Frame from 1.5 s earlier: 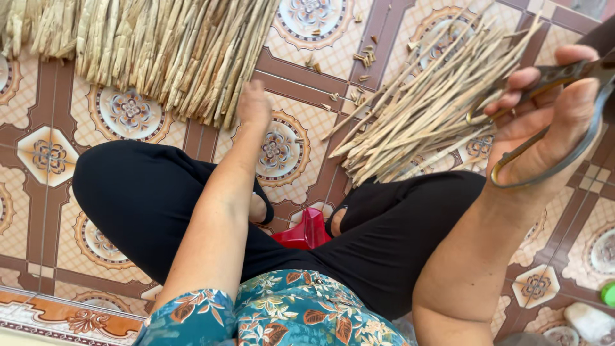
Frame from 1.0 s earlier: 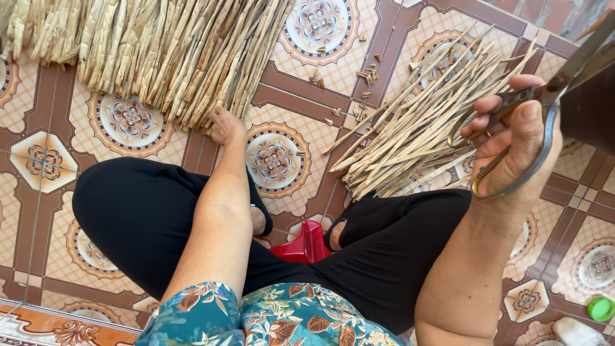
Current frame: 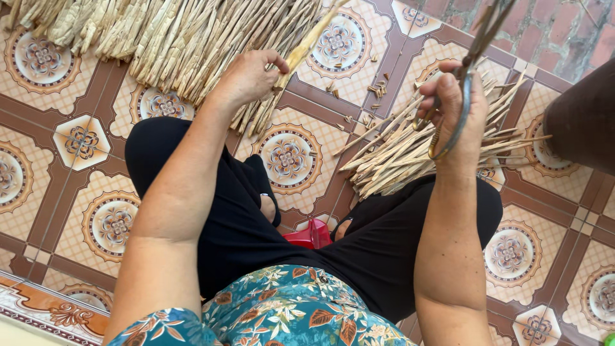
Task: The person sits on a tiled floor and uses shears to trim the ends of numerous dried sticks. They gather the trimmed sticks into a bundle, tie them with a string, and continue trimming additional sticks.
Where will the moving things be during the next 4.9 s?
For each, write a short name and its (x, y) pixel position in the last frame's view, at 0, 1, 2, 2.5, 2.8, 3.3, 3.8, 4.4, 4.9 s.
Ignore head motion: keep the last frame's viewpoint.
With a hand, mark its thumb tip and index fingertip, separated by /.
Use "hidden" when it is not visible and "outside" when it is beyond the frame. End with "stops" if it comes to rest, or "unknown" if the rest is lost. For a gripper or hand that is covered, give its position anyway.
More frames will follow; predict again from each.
metal shears: (465, 72) (403, 96) (373, 116) (367, 115) (363, 114) (361, 118) (358, 116) (376, 116) (311, 154)
single dried stick: hidden hidden (343, 97) (349, 88) (350, 98) (348, 120) (343, 122) (328, 81) (416, 79)
pair of dried sticks: (306, 46) (282, 49) stops
left hand: (273, 76)/(282, 73) (267, 87)/(255, 80) (339, 78)/(339, 62) (349, 92)/(345, 73) (350, 101)/(349, 83) (346, 99)/(344, 90) (342, 94)/(341, 88) (302, 57)/(297, 49) (398, 115)/(412, 112)
right hand: (445, 74)/(443, 69) (395, 93)/(397, 84) (341, 137)/(372, 94) (332, 139)/(373, 91) (330, 140)/(372, 90) (328, 142)/(366, 96) (329, 141)/(363, 102) (363, 112)/(374, 103) (320, 160)/(334, 158)

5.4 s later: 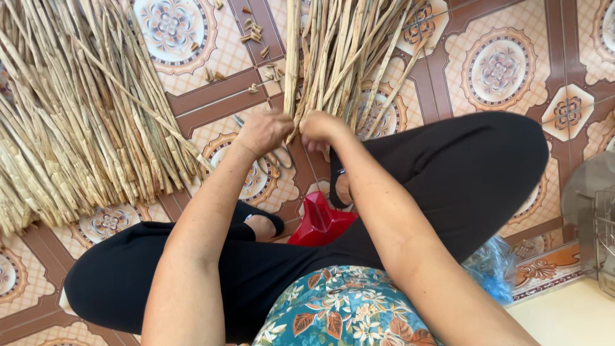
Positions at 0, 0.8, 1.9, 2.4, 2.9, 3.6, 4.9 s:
bundle of dried sticks: (341, 58) (331, 17) outside (216, 2) (210, 3) (204, 9) (219, 140)
left hand: (285, 131)/(285, 133) (310, 70)/(286, 57) (266, 82)/(241, 14) (260, 91)/(248, 33) (266, 75)/(256, 53) (261, 79)/(255, 40) (251, 59)/(243, 32)
right hand: (305, 136)/(302, 145) (363, 42)/(359, 57) (256, 63)/(250, 17) (259, 83)/(248, 51) (252, 83)/(244, 46) (252, 73)/(241, 59) (266, 84)/(258, 34)

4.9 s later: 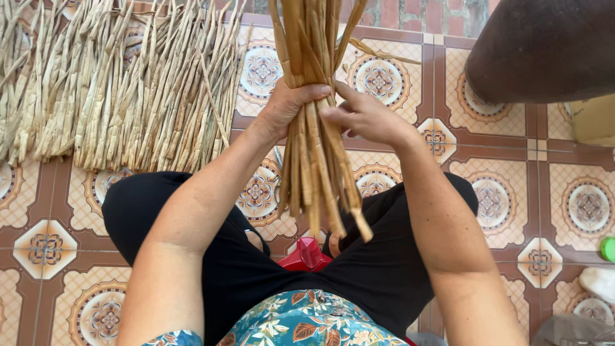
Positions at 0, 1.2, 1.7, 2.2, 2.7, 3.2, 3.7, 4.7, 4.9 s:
bundle of dried sticks: (311, 96) (306, 134) (300, 113) (292, 104) (318, 54) (313, 104) (301, 104) (285, 103) (286, 111)
dried tying strand: hidden (464, 67) (348, 73) (238, 65) (315, 55) (305, 55) (299, 41) (291, 71) (286, 106)
left hand: (326, 89)/(326, 76) (317, 142)/(332, 125) (316, 112)/(318, 97) (309, 106)/(295, 80) (313, 82)/(307, 10) (295, 117)/(294, 102) (299, 116)/(269, 59) (280, 95)/(277, 96) (283, 97)/(277, 95)
right hand: (326, 107)/(331, 84) (591, 47)/(579, 40) (330, 99)/(328, 101) (323, 106)/(316, 103) (334, 83)/(332, 65) (298, 56)/(291, 50) (293, 59)/(284, 63) (263, 149)/(229, 109) (290, 89)/(243, 35)

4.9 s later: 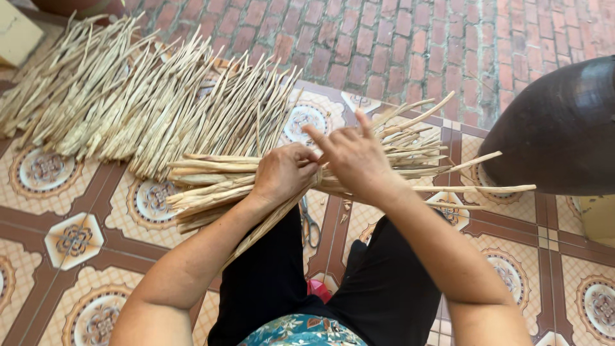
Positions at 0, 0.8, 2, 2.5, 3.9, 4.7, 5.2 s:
bundle of dried sticks: (317, 176) (312, 177) (308, 181) (302, 182) (296, 184) (284, 312) (280, 321)
dried tying strand: (319, 173) (316, 173) (312, 176) (305, 176) (299, 178) (164, 301) (148, 305)
left hand: (317, 165)/(313, 163) (316, 171)/(311, 174) (300, 165)/(298, 159) (297, 164)/(298, 162) (311, 196)/(293, 168) (203, 276)/(217, 254) (228, 247)/(234, 214)
right hand: (326, 161)/(302, 121) (320, 153)/(324, 151) (317, 168)/(327, 168) (308, 180)/(319, 179) (321, 173)/(321, 170) (420, 260)/(401, 248) (442, 265)/(422, 246)

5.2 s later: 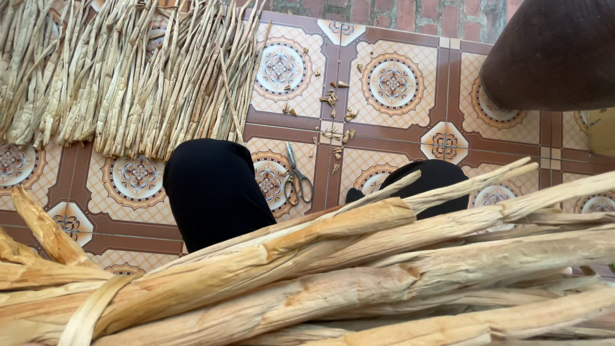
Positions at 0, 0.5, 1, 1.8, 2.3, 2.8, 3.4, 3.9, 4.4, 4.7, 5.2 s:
bundle of dried sticks: (259, 288) (267, 155) (265, 52) (293, 97) (301, 100) (301, 100) (328, 103) (340, 227) (361, 233) (375, 156) (381, 70)
dried tying strand: (94, 308) (149, 143) (263, 56) (289, 93) (301, 95) (301, 94) (346, 118) (516, 225) (536, 236) (505, 175) (381, 66)
left hand: (186, 222)/(179, 185) (208, 137)/(189, 82) (288, 61)/(269, 16) (309, 80)/(278, 65) (308, 87)/(289, 73) (302, 82)/(290, 72) (216, 31)/(251, 26) (264, 81)/(278, 62) (284, 85)/(286, 63) (250, 75)/(253, 43) (208, 67)/(202, 69)
right hand: (430, 195)/(409, 178) (398, 127)/(373, 108) (336, 81)/(325, 80) (287, 123)/(302, 93) (291, 118)/(298, 99) (292, 117)/(296, 97) (358, 132)/(335, 89) (466, 206)/(427, 185) (481, 195)/(445, 173) (453, 128)/(422, 103) (368, 83)/(377, 63)

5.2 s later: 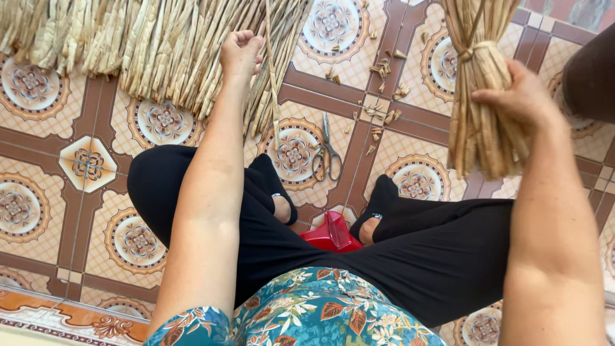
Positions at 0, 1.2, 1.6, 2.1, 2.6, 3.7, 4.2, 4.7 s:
metal shears: (326, 148) (327, 130) (319, 130) (345, 95) (367, 107) (331, 121) stops
bundle of dried sticks: (480, 62) (466, 82) stops
dried tying strand: (478, 50) (466, 90) stops
pair of dried sticks: (273, 77) (279, 56) (288, 36) (256, 113) (319, 158) (302, 138) (303, 137) (298, 134)
left hand: (263, 35)/(255, 34) (277, 123)/(279, 116) (289, 76)/(292, 68) (278, 67)/(268, 60) (342, 114)/(335, 106) (315, 100)/(318, 92) (315, 103)/(318, 96) (308, 88)/(307, 86)
right hand: (471, 99)/(491, 69) (316, 153)/(331, 141) (317, 143)/(330, 132) (346, 95)/(349, 74) (348, 98)/(367, 58) (318, 141)/(338, 98) (316, 141)/(333, 104) (313, 134)/(328, 103)

